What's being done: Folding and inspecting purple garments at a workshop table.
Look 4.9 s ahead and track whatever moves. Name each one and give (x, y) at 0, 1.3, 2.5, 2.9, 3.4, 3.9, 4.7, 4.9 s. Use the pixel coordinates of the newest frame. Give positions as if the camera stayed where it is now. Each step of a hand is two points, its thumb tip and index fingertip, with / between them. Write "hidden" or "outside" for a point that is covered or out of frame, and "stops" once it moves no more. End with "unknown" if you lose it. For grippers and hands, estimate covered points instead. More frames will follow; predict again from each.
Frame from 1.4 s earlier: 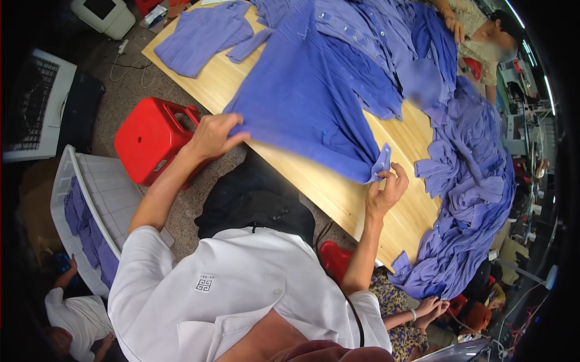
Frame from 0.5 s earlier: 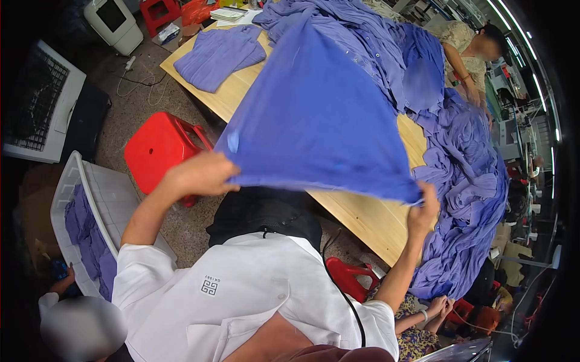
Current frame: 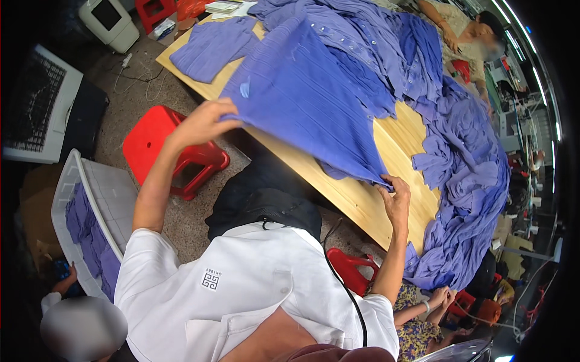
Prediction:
purple hook-and-eye shirt: (304, 104) (307, 124) (331, 163) (356, 121) (330, 141) (331, 139) (327, 147) (335, 142)
left hand: (238, 127)/(237, 121) (227, 108)/(224, 109) (272, 88)/(276, 88) (296, 22)/(304, 17) (282, 140)/(279, 132) (322, 191)/(324, 186) (264, 153)/(267, 145) (262, 132)/(267, 126)
right hand: (379, 189)/(382, 178) (413, 162)/(405, 166) (418, 180)/(422, 181) (450, 151)/(455, 151) (367, 197)/(374, 187) (352, 197)/(358, 188) (393, 198)/(396, 201) (395, 202)/(399, 201)

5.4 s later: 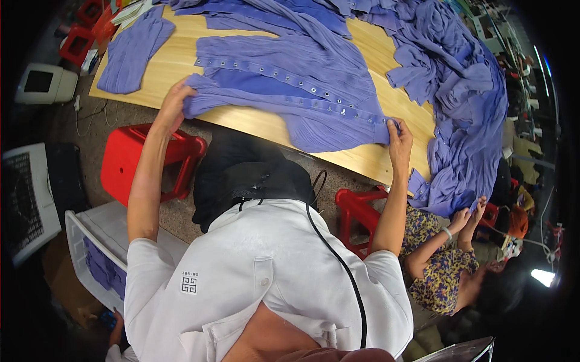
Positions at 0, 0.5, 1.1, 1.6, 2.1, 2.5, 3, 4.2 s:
purple hook-and-eye shirt: (295, 91) (293, 109) (294, 111) (294, 106) (295, 103) (301, 91) (294, 99) (294, 102)
left hand: (193, 90)/(203, 78) (196, 106)/(200, 95) (236, 79)/(236, 76) (239, 63)/(238, 60) (250, 54)/(248, 48) (221, 40)/(224, 36) (207, 72)/(215, 62) (197, 85)/(205, 79)
right hand: (391, 120)/(388, 120) (381, 137)/(387, 135) (377, 115)/(381, 114) (340, 119)/(358, 94) (338, 92)/(338, 80) (414, 88)/(413, 77) (393, 117)/(390, 102) (405, 115)/(400, 108)

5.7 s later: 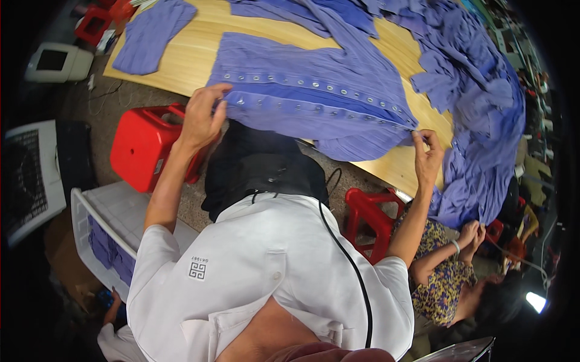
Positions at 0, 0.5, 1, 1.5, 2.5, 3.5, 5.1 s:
purple hook-and-eye shirt: (313, 98) (312, 95) (316, 92) (313, 87) (311, 80) (308, 71) (312, 76)
left hand: (228, 100)/(223, 95) (246, 91)/(251, 78) (305, 93)/(312, 69) (304, 85)/(309, 61) (296, 85)/(302, 61) (292, 94)/(314, 79) (290, 88)/(308, 77)
right hand: (411, 134)/(415, 135) (392, 135)/(401, 134) (314, 146)/(318, 138) (367, 154)/(369, 148) (347, 136)/(342, 124) (352, 109)/(351, 112) (378, 118)/(382, 115)

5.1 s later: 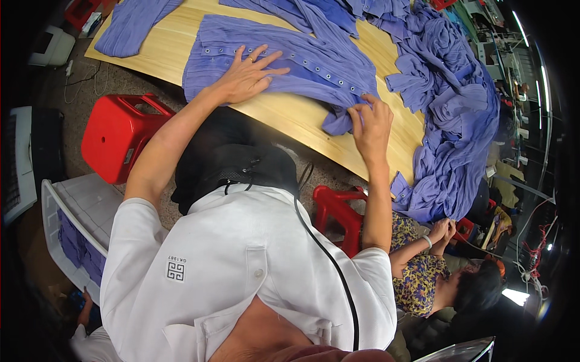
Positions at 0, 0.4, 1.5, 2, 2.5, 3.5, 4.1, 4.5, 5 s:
purple hook-and-eye shirt: (290, 68) (295, 73) (295, 80) (300, 79) (295, 78) (288, 83) (282, 84) stops
left hand: (267, 79)/(286, 69) (264, 79)/(285, 69) (314, 89)/(324, 64) (315, 92)/(326, 64) unknown
right hand: (352, 111)/(356, 108) (302, 131)/(302, 122) (364, 145)/(362, 148) (355, 172)/(363, 164) (360, 186)/(376, 178) (353, 127)/(360, 119) (366, 126)/(367, 125) (377, 116)/(377, 114) (374, 122)/(375, 120)

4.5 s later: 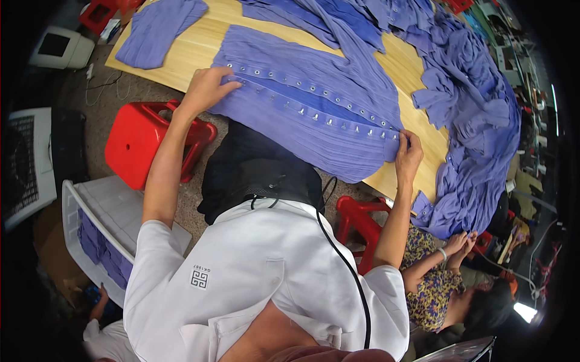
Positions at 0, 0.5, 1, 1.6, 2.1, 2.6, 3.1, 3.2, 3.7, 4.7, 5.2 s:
purple hook-and-eye shirt: (310, 101) (310, 101) (310, 101) (323, 100) (322, 99) (306, 93) (307, 94) (309, 95) (319, 98) (323, 99) (319, 94)
left hand: (238, 85)/(230, 78) (233, 75)/(225, 69) (254, 79)/(259, 60) (243, 74)/(243, 65) (247, 66)/(251, 57) (244, 72)/(252, 61) (249, 75)/(261, 65) (250, 74)/(262, 63) (261, 64)/(262, 59) (261, 67)/(267, 62) (256, 64)/(261, 60)
right hand: (402, 134)/(402, 132) (400, 140)/(401, 138) (398, 127)/(402, 127) (416, 120)/(422, 117) (263, 91)/(260, 77) (257, 98)/(251, 85) (253, 98)/(251, 81) (252, 96)/(250, 80) (253, 83)/(253, 75) (256, 82)/(257, 81) (265, 68)/(265, 64)

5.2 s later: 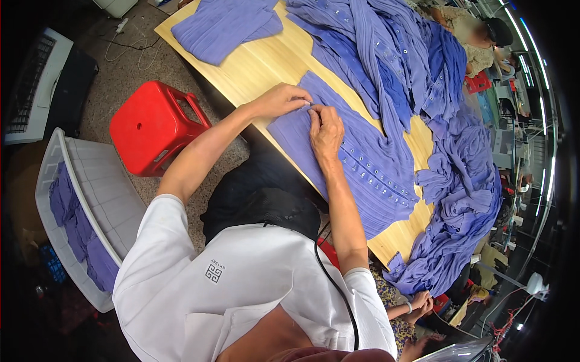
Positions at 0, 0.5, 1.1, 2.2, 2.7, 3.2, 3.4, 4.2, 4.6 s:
purple hook-and-eye shirt: (349, 154) (350, 156) (346, 158) (347, 159) (353, 164) (354, 165) (358, 164) (350, 160) (354, 161)
left hand: (305, 105)/(310, 103) (303, 105)/(309, 102) (290, 117)/(295, 114) (293, 118)/(293, 113) (292, 107)/(299, 102) (295, 105)/(302, 104) (296, 108)/(301, 107) (300, 112)/(308, 109) (295, 123)/(308, 116)
right hand: (312, 112)/(314, 110) (315, 109)/(318, 109) (301, 135)/(304, 127) (303, 127)/(306, 120) (299, 120)/(300, 120) (303, 119)/(307, 115) (305, 120)/(308, 119) (312, 119)/(313, 119) (313, 133)/(313, 127)

